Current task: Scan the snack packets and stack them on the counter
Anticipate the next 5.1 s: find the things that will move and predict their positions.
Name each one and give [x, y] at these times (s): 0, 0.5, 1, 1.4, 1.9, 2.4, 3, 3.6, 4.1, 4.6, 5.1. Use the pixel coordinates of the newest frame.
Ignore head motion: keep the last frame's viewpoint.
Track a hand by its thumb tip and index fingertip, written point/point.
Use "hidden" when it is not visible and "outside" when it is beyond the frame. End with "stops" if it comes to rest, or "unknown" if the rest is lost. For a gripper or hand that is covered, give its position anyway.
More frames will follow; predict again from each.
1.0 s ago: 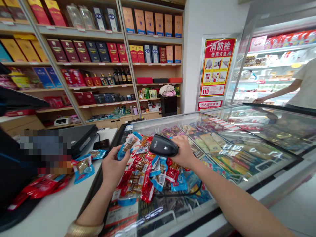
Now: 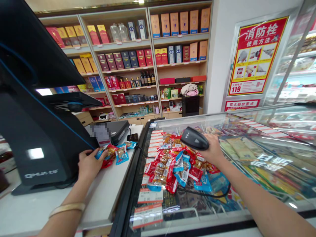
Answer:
black barcode scanner: [195, 139] [195, 137] [193, 137] [192, 138] [185, 146] [187, 145] [197, 136] stops
blue snack packet: [101, 153] [95, 157] [95, 157] [95, 157] [95, 157] [95, 157] hidden hidden hidden hidden hidden
red snack packet: hidden [158, 171] [158, 167] [145, 135] [154, 138] [154, 139] [104, 142] hidden hidden hidden hidden
clear purple-edged snack packet: hidden hidden hidden hidden hidden hidden hidden hidden [166, 139] [153, 134] [142, 129]
left hand: [105, 150]/[102, 151] [122, 144]/[116, 138] [156, 174]/[157, 165] [150, 134]/[147, 135] [158, 139]/[153, 139] [159, 140]/[154, 140] [111, 142]/[97, 146] [115, 135]/[106, 131] [168, 143]/[163, 144] [151, 141]/[148, 139] [145, 138]/[142, 133]
right hand: [190, 146]/[195, 141] [191, 145]/[195, 140] [191, 144]/[194, 140] [189, 146]/[195, 143] [188, 155]/[189, 149] [188, 153]/[190, 148] [195, 143]/[198, 139] [196, 142]/[200, 139] [194, 142]/[200, 140] [195, 143]/[199, 140] [194, 143]/[198, 138]

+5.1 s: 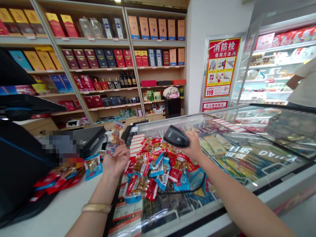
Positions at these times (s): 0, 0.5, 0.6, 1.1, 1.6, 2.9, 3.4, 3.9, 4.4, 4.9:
black barcode scanner: [176, 138] [168, 146] [168, 146] [172, 144] [174, 142] [172, 142] [168, 149] [174, 145] [174, 145] [173, 142]
clear purple-edged snack packet: [115, 138] [136, 141] [136, 142] [128, 138] [89, 169] [90, 171] stops
red snack packet: hidden hidden hidden hidden hidden [130, 148] [134, 150] [120, 148] [72, 163] [68, 168]
left hand: [122, 147]/[118, 141] [140, 151]/[135, 145] [140, 151]/[136, 146] [126, 143]/[126, 144] [88, 174]/[78, 173] [137, 146]/[138, 146] [139, 148]/[140, 149] [126, 149]/[123, 152] [80, 162]/[68, 170] [127, 152]/[122, 144]
right hand: [174, 145]/[178, 140] [170, 154]/[170, 146] [170, 153]/[171, 147] [171, 151]/[175, 145] [171, 150]/[175, 143] [171, 151]/[175, 146] [167, 158]/[172, 152] [170, 154]/[173, 149] [172, 152]/[174, 145] [171, 152]/[174, 145]

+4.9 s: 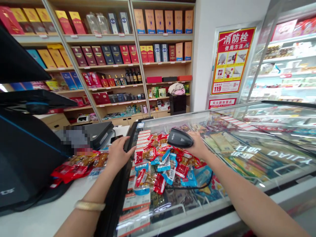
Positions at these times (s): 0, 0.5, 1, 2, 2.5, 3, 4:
black barcode scanner: [180, 138] [179, 138] [176, 144] [182, 138] [183, 135] [181, 135] [174, 144]
red snack packet: [143, 155] [144, 151] [131, 142] [111, 137] [83, 166] [82, 184] [82, 184]
red snack packet: [157, 183] [157, 183] [157, 183] [157, 183] [157, 183] [155, 181] [140, 146]
left hand: [134, 146]/[129, 138] [143, 157]/[140, 154] [140, 140]/[139, 143] [113, 145]/[106, 146] [89, 149]/[79, 153] [147, 190]/[152, 170] [142, 148]/[138, 138]

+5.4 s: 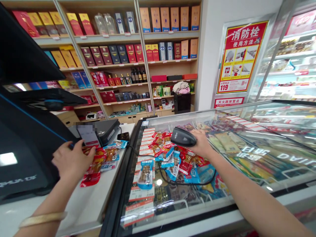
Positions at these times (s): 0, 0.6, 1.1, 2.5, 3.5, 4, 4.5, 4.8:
black barcode scanner: [184, 138] [182, 137] [178, 143] [185, 138] [185, 132] [176, 148] [174, 150] [180, 144]
blue snack packet: [146, 174] [145, 162] [144, 137] [99, 145] [100, 155] [100, 155] [100, 155] hidden
blue snack packet: hidden hidden [168, 158] [168, 158] [155, 146] [147, 142] [147, 141] [127, 139]
left hand: [98, 146]/[92, 146] [147, 160]/[140, 161] [141, 137]/[139, 138] [97, 149]/[98, 149] [151, 141]/[148, 145] [140, 142]/[138, 144] [143, 141]/[140, 145] [129, 142]/[126, 142]
right hand: [181, 145]/[184, 139] [180, 145]/[183, 137] [181, 150]/[179, 141] [183, 144]/[185, 137] [183, 141]/[188, 135] [181, 151]/[179, 143] [180, 151]/[177, 145] [183, 147]/[182, 141]

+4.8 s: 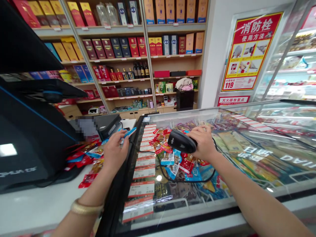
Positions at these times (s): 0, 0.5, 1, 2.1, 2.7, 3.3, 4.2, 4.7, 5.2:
black barcode scanner: [182, 142] [186, 134] [186, 133] [179, 140] [184, 138] [185, 136] [184, 136] [180, 141] [184, 138]
blue snack packet: [127, 135] [106, 139] [106, 144] [106, 144] hidden hidden hidden hidden hidden
red snack packet: hidden hidden [156, 141] [149, 131] [115, 133] [88, 137] hidden hidden hidden
red snack packet: hidden hidden hidden hidden hidden hidden [146, 135] [150, 133] [132, 132]
left hand: [130, 138]/[127, 137] [111, 137]/[106, 138] [159, 147]/[153, 140] [150, 129]/[144, 129] [118, 135]/[115, 133] [99, 137]/[96, 132] [148, 137]/[146, 136] [153, 136]/[150, 133] [130, 135]/[130, 130]
right hand: [186, 145]/[184, 139] [188, 140]/[188, 134] [187, 139]/[190, 133] [183, 147]/[181, 139] [186, 143]/[186, 137] [185, 142]/[187, 135] [186, 142]/[187, 135] [185, 145]/[184, 139] [186, 143]/[186, 137]

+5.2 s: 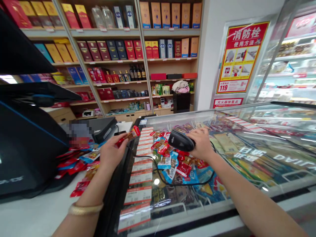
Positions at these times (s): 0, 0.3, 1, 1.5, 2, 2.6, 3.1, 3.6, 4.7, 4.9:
black barcode scanner: [181, 141] [183, 140] [183, 138] [181, 138] [176, 144] [176, 145] [177, 144] [179, 139] [179, 144] [177, 146]
red snack packet: [128, 136] [79, 142] hidden hidden hidden hidden hidden hidden hidden hidden
red snack packet: hidden hidden hidden [163, 150] [151, 140] [150, 138] [128, 139] [118, 148] stops
red snack packet: hidden hidden hidden hidden hidden hidden hidden [159, 142] [131, 140] [135, 142]
left hand: [126, 139]/[127, 134] [74, 142]/[80, 141] [135, 141]/[135, 133] [156, 155]/[158, 147] [144, 132]/[149, 134] [143, 130]/[148, 129] [132, 141]/[126, 140] [163, 145]/[158, 143] [145, 141]/[142, 137] [151, 144]/[149, 138]

